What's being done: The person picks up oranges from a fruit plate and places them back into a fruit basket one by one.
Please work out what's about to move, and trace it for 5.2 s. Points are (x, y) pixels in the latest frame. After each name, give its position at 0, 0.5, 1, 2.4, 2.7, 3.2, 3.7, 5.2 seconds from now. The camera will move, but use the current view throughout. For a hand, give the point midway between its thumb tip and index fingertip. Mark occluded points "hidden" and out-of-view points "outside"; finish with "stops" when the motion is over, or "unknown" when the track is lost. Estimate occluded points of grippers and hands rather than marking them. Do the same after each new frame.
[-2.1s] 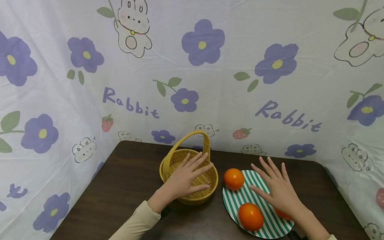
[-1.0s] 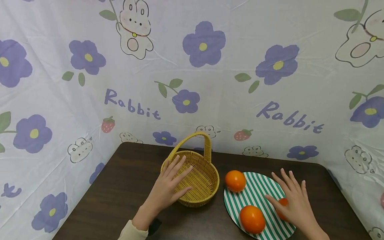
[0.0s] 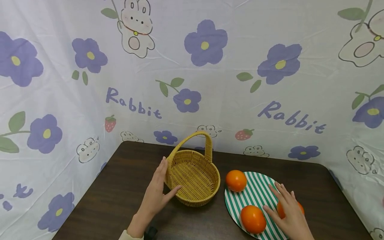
orange: (253, 219) (253, 219) (253, 219) (251, 217) (248, 212) (244, 206) (237, 199) (217, 184)
right hand: (262, 189) (255, 194) (249, 200) (244, 203) (242, 199) (238, 194) (233, 188) (214, 176)

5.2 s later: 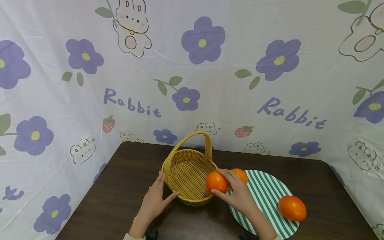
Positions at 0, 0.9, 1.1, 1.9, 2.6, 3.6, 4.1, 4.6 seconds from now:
orange: (218, 183) (210, 177) (209, 176) (205, 172) (201, 170) (198, 167) (196, 168) (196, 169)
right hand: (214, 175) (207, 169) (206, 168) (202, 165) (199, 163) stops

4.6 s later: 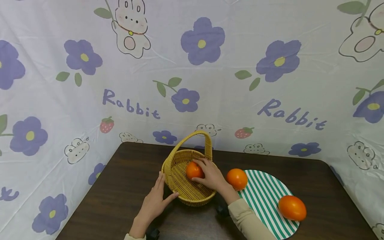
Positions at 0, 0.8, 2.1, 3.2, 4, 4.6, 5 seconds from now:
right hand: (195, 165) (199, 166) (207, 169) (224, 173) (234, 178) (241, 181) (248, 183)

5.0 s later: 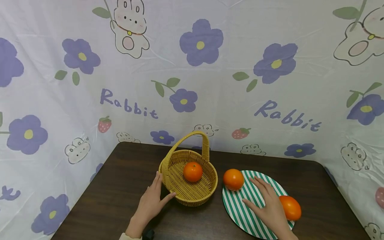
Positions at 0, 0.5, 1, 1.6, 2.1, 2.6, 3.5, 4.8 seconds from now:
orange: (288, 208) (288, 208) (288, 208) (288, 208) (286, 208) (286, 208) (281, 204) (268, 194)
right hand: (244, 183) (255, 182) (265, 184) (272, 189) (276, 192) (278, 194) (272, 190) (260, 182)

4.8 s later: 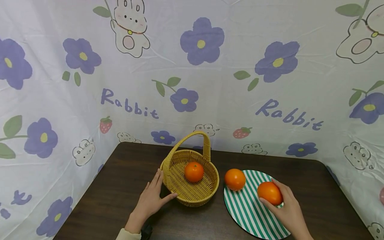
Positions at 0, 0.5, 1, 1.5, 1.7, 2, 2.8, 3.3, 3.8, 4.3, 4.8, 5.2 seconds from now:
orange: (271, 194) (264, 191) (257, 189) (252, 187) (250, 186) (245, 186) (237, 186) (230, 185) (223, 185) (215, 186) (208, 184) (203, 183)
right hand: (262, 182) (257, 180) (251, 179) (246, 177) (244, 177) (239, 176) (232, 176) (224, 177) (218, 177) (211, 177) (206, 175) (201, 175)

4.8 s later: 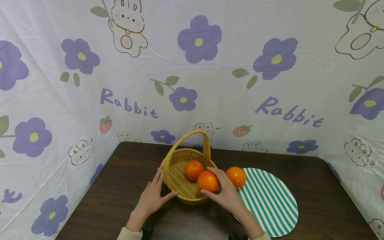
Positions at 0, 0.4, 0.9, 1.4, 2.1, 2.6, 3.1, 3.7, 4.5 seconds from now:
orange: (208, 182) (203, 182) (196, 182) (191, 182) (185, 181) (182, 181) stops
right hand: (206, 174) (201, 174) (194, 174) (189, 174) (184, 174) (182, 174) stops

